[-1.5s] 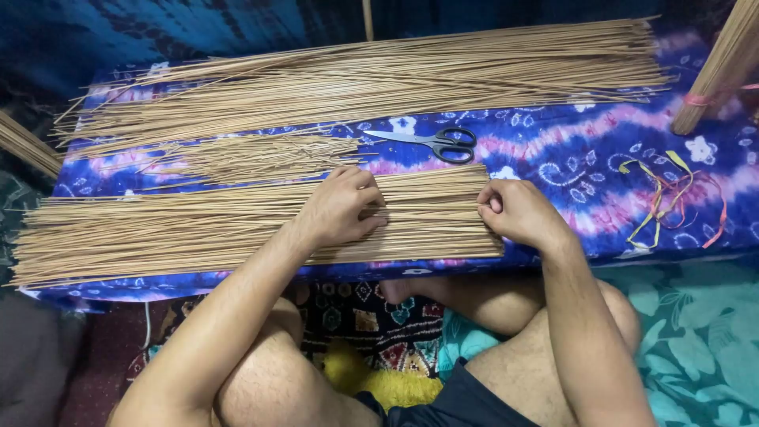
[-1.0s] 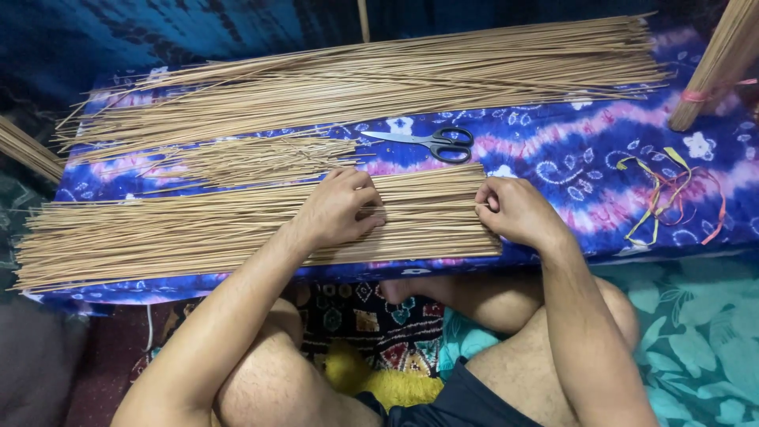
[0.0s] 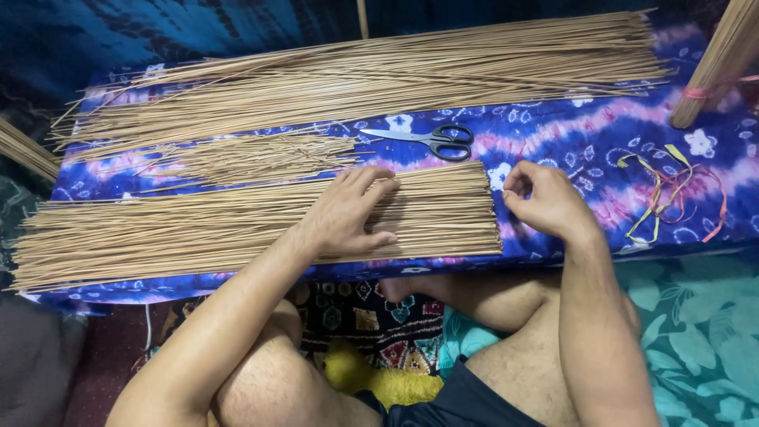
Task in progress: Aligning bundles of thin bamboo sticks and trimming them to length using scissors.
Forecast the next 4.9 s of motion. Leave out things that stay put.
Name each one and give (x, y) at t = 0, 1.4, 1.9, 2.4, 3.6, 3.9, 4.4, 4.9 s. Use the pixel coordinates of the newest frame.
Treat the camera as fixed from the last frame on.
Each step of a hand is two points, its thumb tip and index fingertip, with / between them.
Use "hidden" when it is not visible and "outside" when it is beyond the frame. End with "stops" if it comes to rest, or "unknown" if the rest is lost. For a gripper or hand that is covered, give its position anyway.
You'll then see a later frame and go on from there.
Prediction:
left hand: (391, 240)/(396, 185) (394, 274)/(413, 189) (395, 269)/(411, 188) (395, 259)/(413, 189) (394, 256)/(414, 190) (394, 256)/(414, 189) (399, 267)/(412, 194) (350, 185)/(339, 158)
right hand: (508, 201)/(509, 193) (499, 213)/(501, 212) (494, 216)/(499, 210) (504, 225)/(511, 214) (497, 211)/(510, 213) (495, 216)/(508, 217) (476, 173)/(485, 175) (369, 123)/(365, 114)

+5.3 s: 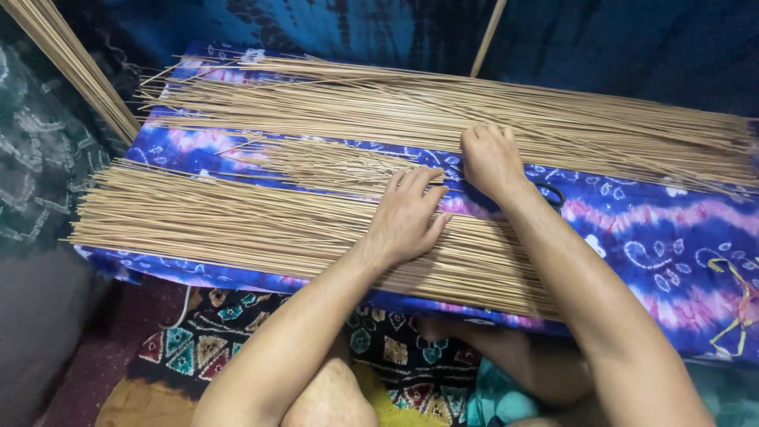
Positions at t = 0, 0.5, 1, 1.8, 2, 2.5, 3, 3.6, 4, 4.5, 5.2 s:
thin bamboo stick: hidden (468, 200) (458, 204) (366, 198) (355, 218) (326, 187) (324, 193) (322, 207) (320, 209) (329, 203) (346, 218)
left hand: (448, 216)/(446, 189) (445, 203)/(457, 200) (432, 204)/(439, 207) (472, 218)/(469, 220) (498, 245)/(499, 249) (463, 215)/(459, 216) (439, 230)/(444, 221) (432, 251)/(442, 233) (433, 253)/(441, 234) (449, 233)/(458, 225) (480, 232)/(480, 234)
right hand: (468, 152)/(467, 148) (500, 202)/(501, 203) (544, 213)/(545, 212) (554, 245)/(553, 240) (527, 262)/(524, 255) (593, 256)/(591, 251) (590, 259)/(589, 255) (590, 264)/(589, 258) (589, 265)/(588, 259) (595, 257)/(593, 251) (612, 246)/(628, 224)

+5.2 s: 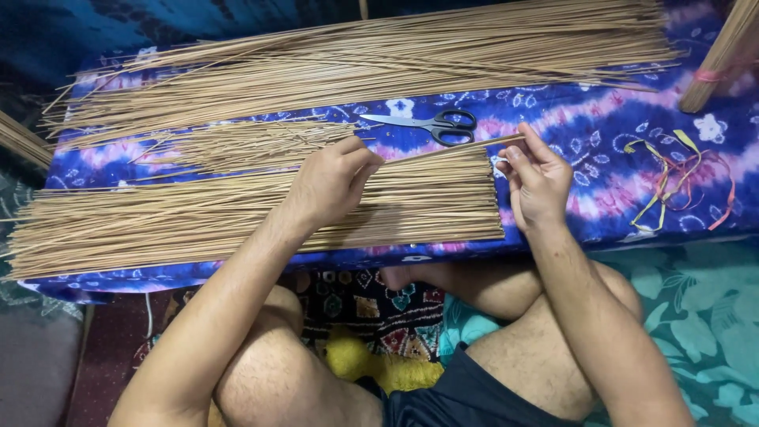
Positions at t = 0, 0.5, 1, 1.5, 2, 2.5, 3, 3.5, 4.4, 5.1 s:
thin bamboo stick: (243, 184) (232, 185) (238, 187) (267, 175) (305, 167) (361, 184) (401, 186) (400, 176) (403, 187) (374, 194)
left hand: (373, 166)/(373, 167) (369, 164)/(369, 166) (397, 184)/(398, 186) (374, 176)/(372, 178) (364, 173)/(363, 172) (386, 189)/(382, 189) (381, 183)/(376, 181) (367, 167)/(359, 164) (362, 141)/(375, 122) (348, 161)/(350, 137)
right hand: (511, 150)/(524, 126) (500, 158)/(535, 121) (424, 196)/(422, 193) (454, 192)/(452, 187) (467, 190)/(465, 189) (428, 205)/(429, 205) (439, 203)/(442, 203) (477, 202)/(473, 202) (435, 215)/(423, 219) (463, 136)/(461, 123)

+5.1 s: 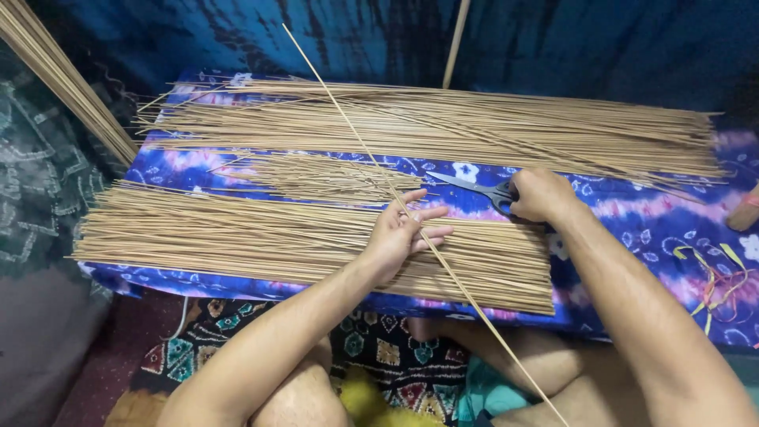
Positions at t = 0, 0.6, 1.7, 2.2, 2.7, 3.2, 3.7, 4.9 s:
black-handled scissors: (490, 191) (502, 192) (456, 205) (458, 206) (489, 182) stops
thin bamboo stick: (433, 249) (435, 257) (435, 247) (435, 250) (494, 329) (518, 319) (538, 249) (487, 231)
left hand: (416, 214)/(420, 192) (425, 229)/(431, 210) (436, 237)/(445, 220) (437, 240)/(446, 228) (433, 228)/(440, 216) (410, 199)/(415, 186) (346, 170)/(344, 157) (439, 222)/(440, 218)
right hand: (518, 209)/(516, 196) (499, 221)/(533, 214) (457, 236)/(499, 210) (466, 238)/(497, 211) (489, 207)/(516, 198) (493, 214)/(492, 218) (517, 250)/(511, 257) (515, 246)/(513, 242)

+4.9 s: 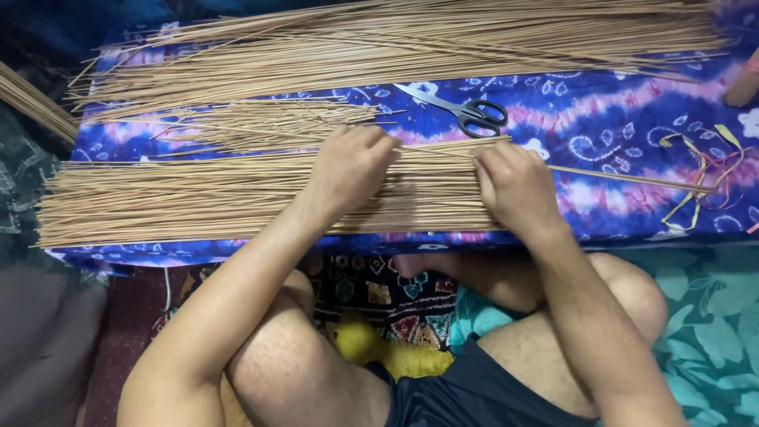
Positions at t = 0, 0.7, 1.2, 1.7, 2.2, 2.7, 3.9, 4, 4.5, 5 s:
thin bamboo stick: (445, 152) (315, 141) (260, 148) (263, 172) (268, 176) hidden hidden hidden hidden hidden
thin bamboo stick: hidden hidden hidden hidden hidden hidden hidden hidden (402, 93) (362, 143)
left hand: (392, 152)/(392, 147) (388, 144)/(389, 146) (376, 150)/(376, 149) (366, 164)/(365, 163) (350, 171)/(346, 171) (351, 168)/(346, 164) (361, 135)/(354, 128) (363, 137)/(355, 129) (375, 134)/(375, 108) (354, 140)/(354, 144)
right hand: (477, 163)/(475, 159) (486, 158)/(484, 153) (540, 163)/(527, 149) (541, 176)/(534, 167) (523, 181)/(519, 172) (537, 159)/(534, 150) (439, 48)/(441, 44) (444, 45)/(443, 40) (441, 104)/(435, 92) (471, 153)/(466, 148)

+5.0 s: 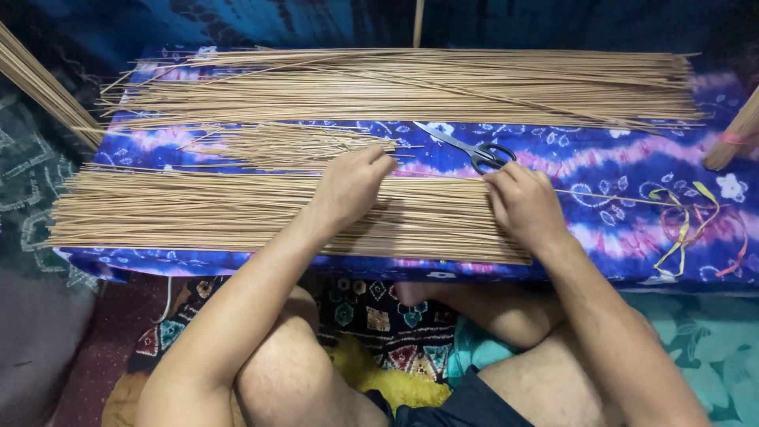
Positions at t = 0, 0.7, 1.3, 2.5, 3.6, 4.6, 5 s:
thin bamboo stick: (391, 170) (267, 160) (245, 164) (257, 172) (259, 167) (276, 181) (277, 184)
left hand: (385, 166)/(385, 170) (394, 166)/(395, 169) (408, 178)/(408, 179) (404, 191)/(406, 184) (398, 182)/(401, 178) (414, 182)/(415, 184) (414, 184)/(418, 187)
right hand: (491, 188)/(487, 182) (511, 187)/(507, 180) (502, 198)/(498, 192) (534, 198)/(530, 191) (530, 201)/(527, 193) (547, 182)/(558, 170) (542, 185)/(555, 168)

